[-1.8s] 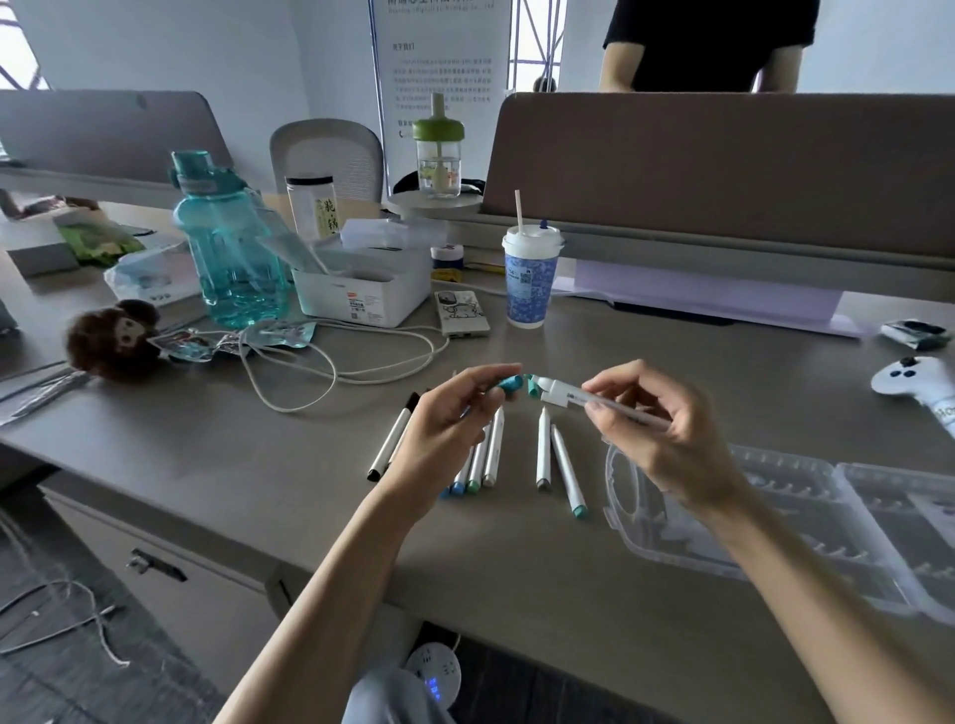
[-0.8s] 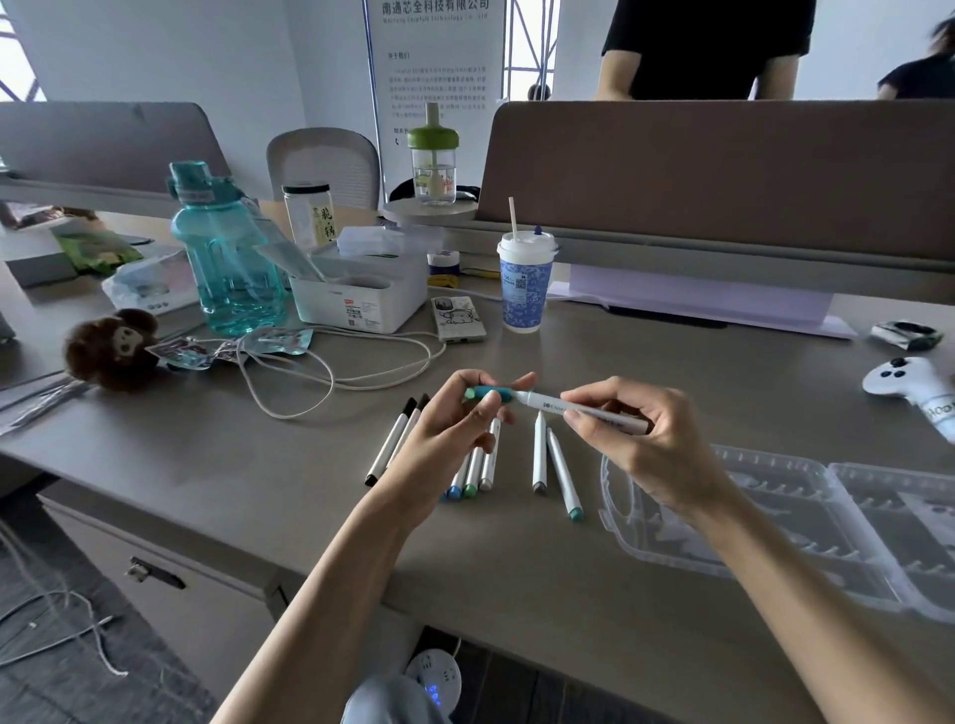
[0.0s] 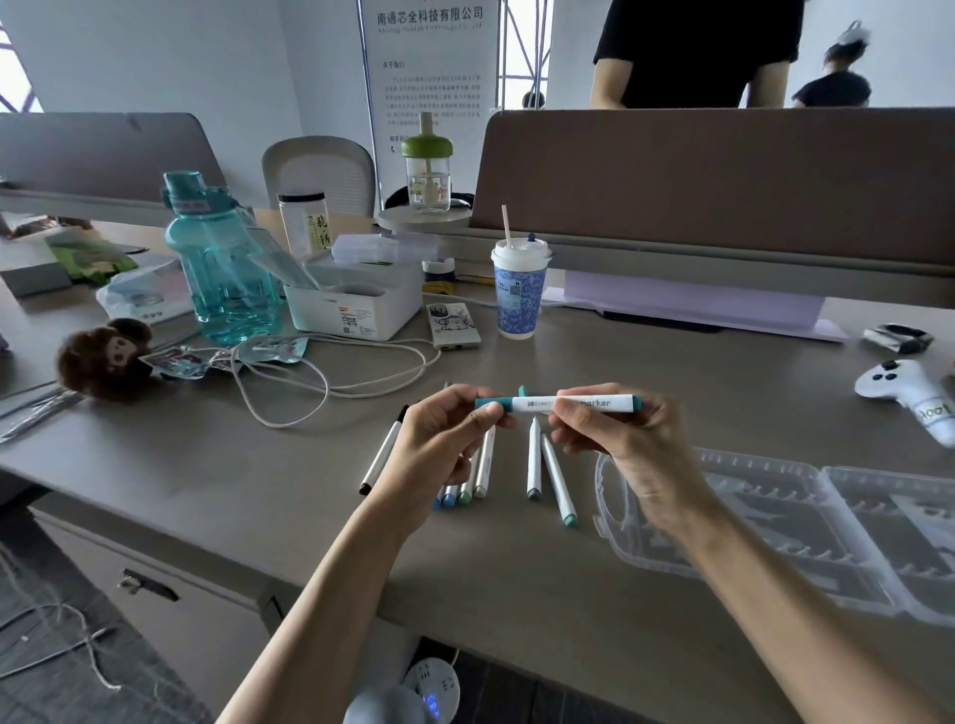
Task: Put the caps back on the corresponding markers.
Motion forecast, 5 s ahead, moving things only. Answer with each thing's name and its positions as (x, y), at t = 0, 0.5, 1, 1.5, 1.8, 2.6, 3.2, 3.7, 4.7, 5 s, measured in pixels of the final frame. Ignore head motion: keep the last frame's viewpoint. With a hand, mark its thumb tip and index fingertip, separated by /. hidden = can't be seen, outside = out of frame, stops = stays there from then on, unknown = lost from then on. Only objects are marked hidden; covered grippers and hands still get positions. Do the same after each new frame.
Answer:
white marker with teal end: (575, 405) (495, 407) (455, 446) (470, 469) stops
teal marker cap: (492, 405) (440, 363) (456, 380) hidden hidden (478, 421) stops
white marker with mint end: (558, 479) (558, 479) (558, 479) (558, 479) (558, 479) (556, 462) (604, 416) (609, 373) (564, 409) (565, 443)
mint marker cap: (522, 390) (522, 390) (522, 390) (522, 390) (522, 390) (522, 390) (522, 390) (539, 361) (520, 375) (525, 387)
left hand: (495, 410)/(503, 409) (443, 372)/(453, 361) (459, 384)/(464, 378) (481, 406)/(476, 390) (474, 434)/(480, 430) (462, 451)/(475, 447) (516, 376)/(539, 373) (531, 372)/(543, 359) (515, 378)/(530, 365) (519, 386)/(534, 365)
right hand: (561, 407)/(554, 403) (539, 402)/(535, 381) (554, 405)/(548, 396) (556, 409)/(548, 400) (560, 424)/(554, 424) (543, 452)/(569, 463) (599, 389)/(591, 414) (610, 376)/(605, 387) (561, 415)/(556, 414) (541, 423)/(542, 429)

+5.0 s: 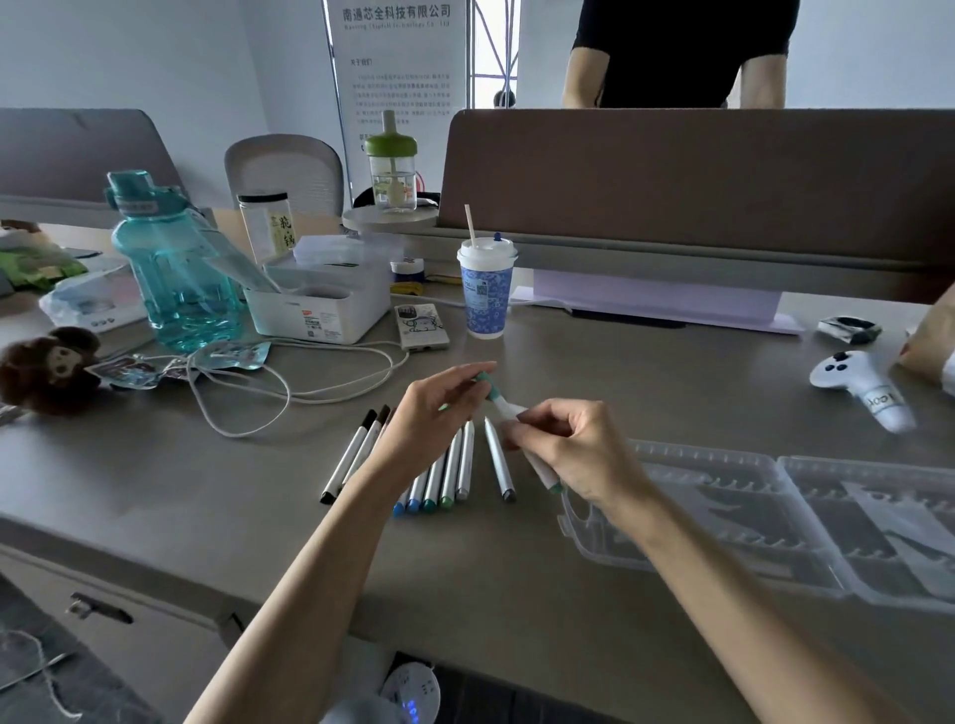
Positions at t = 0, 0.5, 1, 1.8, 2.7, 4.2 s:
white marker with mint end: (527, 443) (504, 427) (434, 465) (458, 476) stops
mint marker cap: (488, 388) (476, 369) (442, 415) (460, 424) stops
white marker with light green end: (451, 470) (451, 470) (451, 470) (473, 458) (537, 408) (526, 432)
light green marker cap: (435, 405) (435, 405) (435, 405) (435, 405) hidden (495, 377)
left hand: (483, 387)/(497, 366) (473, 375)/(489, 357) (428, 396)/(439, 375) (429, 410)/(438, 394) (461, 373)/(462, 366) (488, 366)/(485, 372)
right hand: (504, 424)/(505, 430) (484, 404)/(489, 421) (476, 476)/(454, 454) (471, 465)/(492, 463) (540, 432)/(558, 456) (522, 434)/(511, 430)

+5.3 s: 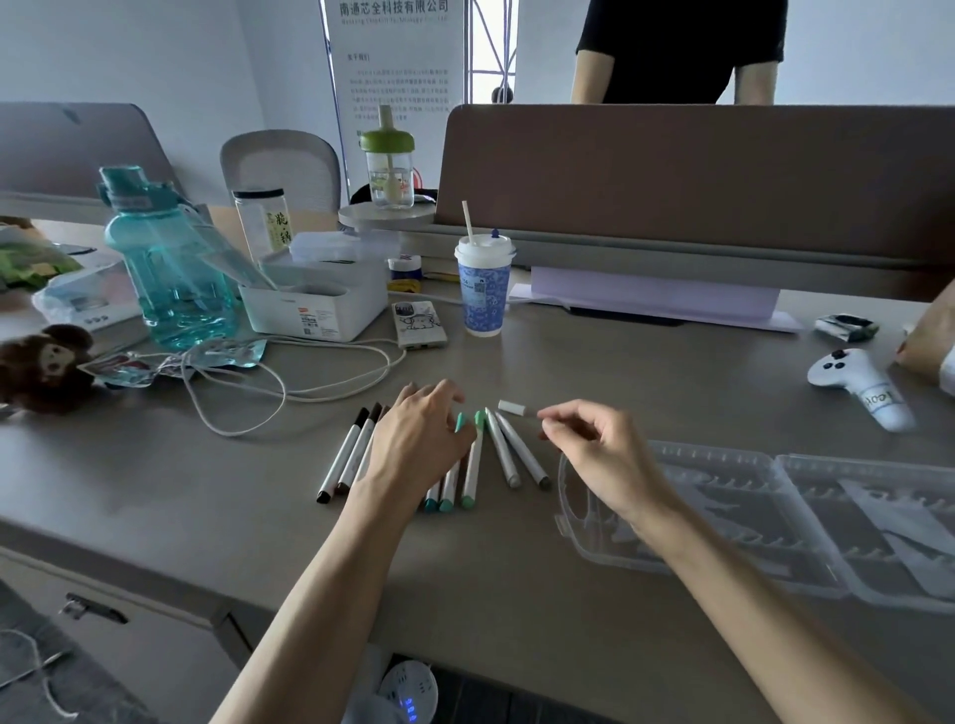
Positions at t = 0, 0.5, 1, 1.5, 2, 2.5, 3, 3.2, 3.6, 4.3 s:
white marker with dark gray end: (522, 451) (517, 434) (553, 435) (568, 413) (557, 420) (561, 428) (552, 445) (548, 445) (523, 422) (489, 472)
dark gray marker cap: hidden hidden hidden (504, 346) (514, 358) (523, 372) (526, 381) (522, 385) (498, 361) hidden
left hand: (470, 414)/(463, 391) (463, 417)/(452, 411) (417, 388)/(401, 379) (501, 336)/(511, 332) (505, 341)/(507, 352) (514, 355)/(521, 365) (523, 367)/(529, 366) (520, 370)/(526, 372) (501, 369)/(507, 350) (486, 405)/(475, 384)
right hand: (546, 420)/(534, 422) (516, 436)/(529, 438) (543, 421)/(552, 449) (560, 403)/(556, 423) (548, 415)/(552, 434) (550, 414)/(543, 433) (535, 430)/(538, 431) (529, 428)/(536, 431) (523, 408)/(518, 418) (502, 424)/(524, 428)

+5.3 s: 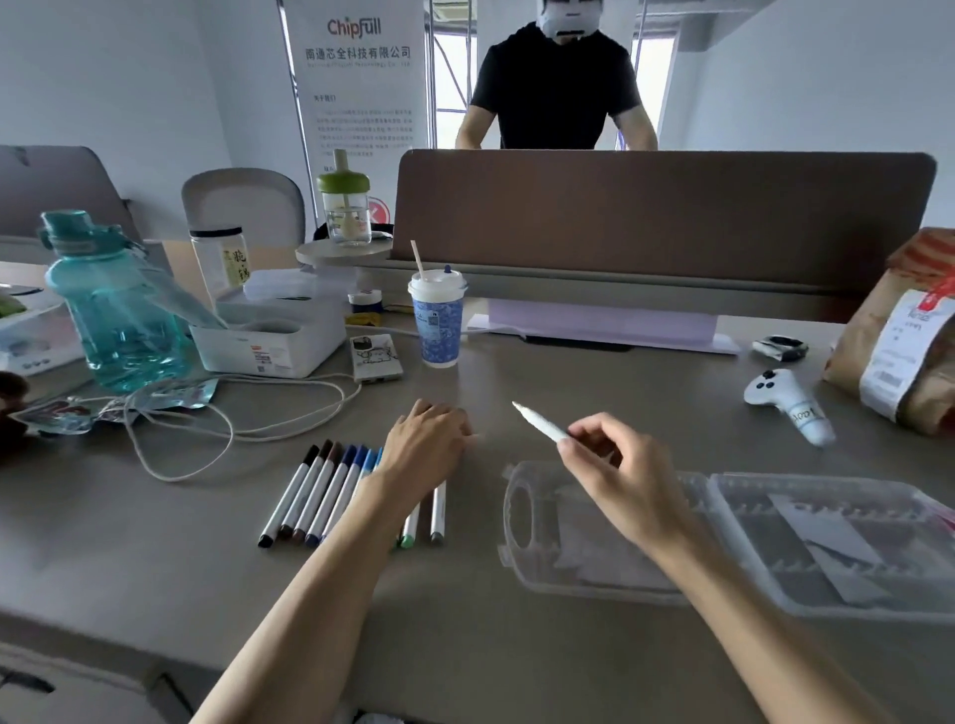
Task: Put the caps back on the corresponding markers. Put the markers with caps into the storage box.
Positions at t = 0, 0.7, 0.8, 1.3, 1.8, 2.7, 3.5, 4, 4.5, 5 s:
white marker with pale gray end: (552, 431) (567, 430) (564, 432) (487, 441) (456, 484) (445, 499) stops
pale gray marker cap: hidden (504, 409) (501, 409) (479, 410) (448, 446) stops
left hand: (475, 432)/(468, 430) (507, 411)/(510, 409) (505, 415)/(512, 414) (473, 408)/(488, 395) (433, 404)/(457, 398) (832, 464)/(852, 472) outside outside outside outside
right hand: (563, 442)/(566, 450) (569, 429)/(565, 419) (560, 434)/(557, 429) (486, 458)/(505, 465) (448, 475)/(469, 480) (933, 495)/(929, 490) outside outside outside outside

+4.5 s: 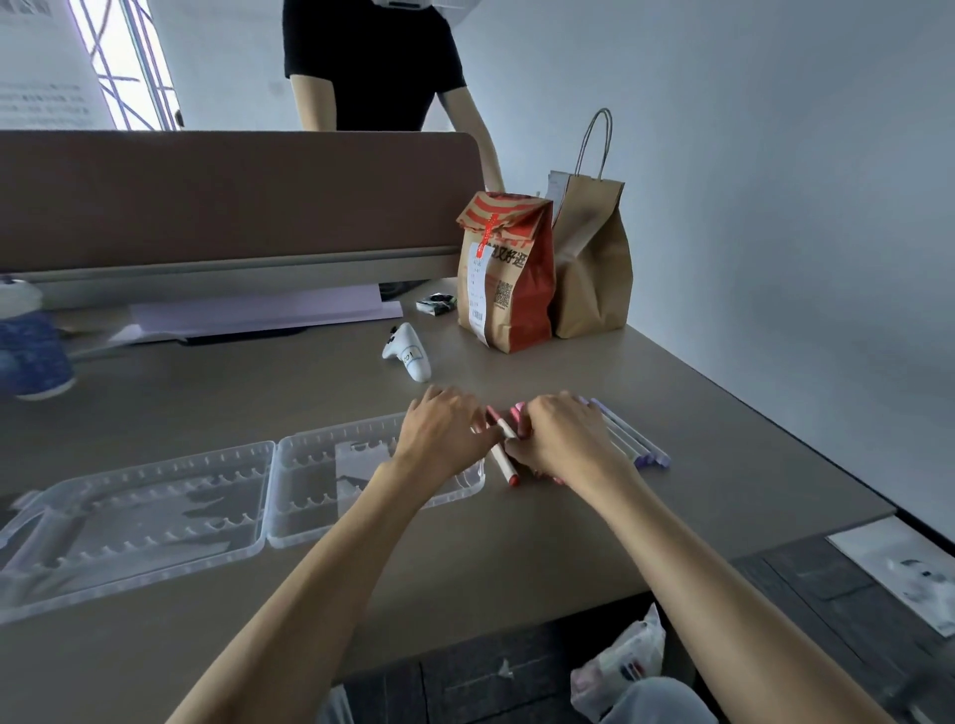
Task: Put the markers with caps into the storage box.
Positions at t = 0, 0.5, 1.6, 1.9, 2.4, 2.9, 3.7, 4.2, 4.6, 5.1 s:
red-capped marker: (503, 460) (498, 437) (281, 449) (283, 452) (285, 479) stops
coral-capped marker: (504, 427) (563, 394) (343, 421) (343, 433) (338, 448) (341, 449) (302, 459) (289, 483) (298, 482) (304, 480)
left hand: (498, 426)/(478, 428) (516, 406)/(482, 426) (296, 434)/(295, 413) (292, 439)/(299, 443) (304, 465)/(300, 432) (300, 471)/(298, 441) (278, 456)/(288, 433) (273, 452)/(283, 429) (273, 452)/(282, 432) (277, 459)/(279, 426)
right hand: (502, 427)/(529, 440) (557, 397)/(560, 417) (363, 416)/(352, 413) (359, 426)/(346, 431) (347, 440)/(336, 438) (347, 445)/(338, 443) (302, 447)/(317, 422) (265, 461)/(292, 458) (287, 459)/(299, 461) (295, 465)/(293, 450)

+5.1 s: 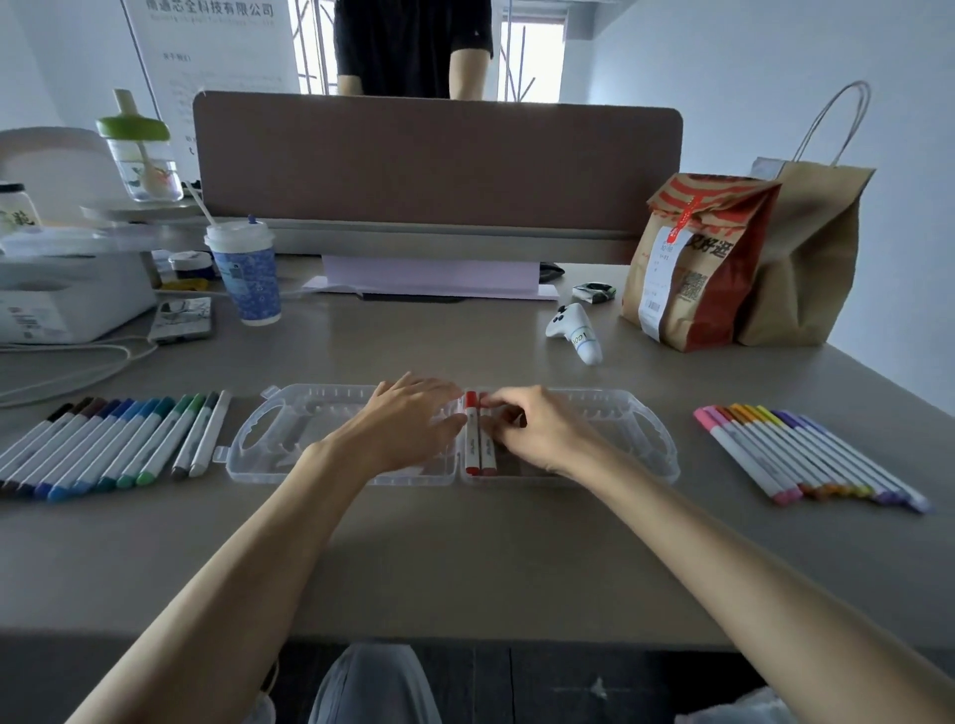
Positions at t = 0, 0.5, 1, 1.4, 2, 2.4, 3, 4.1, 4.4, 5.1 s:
bright pink-capped marker: (739, 455) (739, 455) (735, 466) (733, 464) (759, 383) (678, 372) (617, 336) (498, 423) (503, 435) (503, 435)
light pink-capped marker: (751, 452) (751, 452) (751, 452) (751, 452) (758, 464) (737, 438) (668, 350) (557, 368) (551, 375) (534, 412)
left hand: (465, 411)/(464, 381) (657, 410)/(655, 411) (751, 442)/(704, 442) (742, 440)/(706, 445) (756, 385)/(747, 414) (684, 370)/(669, 393) (624, 332)/(619, 343) (517, 414)/(496, 364) (523, 414)/(504, 371) (505, 411)/(501, 385)
right hand: (481, 420)/(476, 406) (727, 396)/(717, 397) (811, 439)/(799, 434) (812, 448)/(800, 430) (789, 457)/(781, 456) (744, 442)/(755, 449) (671, 364)/(661, 375) (553, 376)/(539, 372) (548, 380)/(533, 375) (524, 404)/(525, 384)

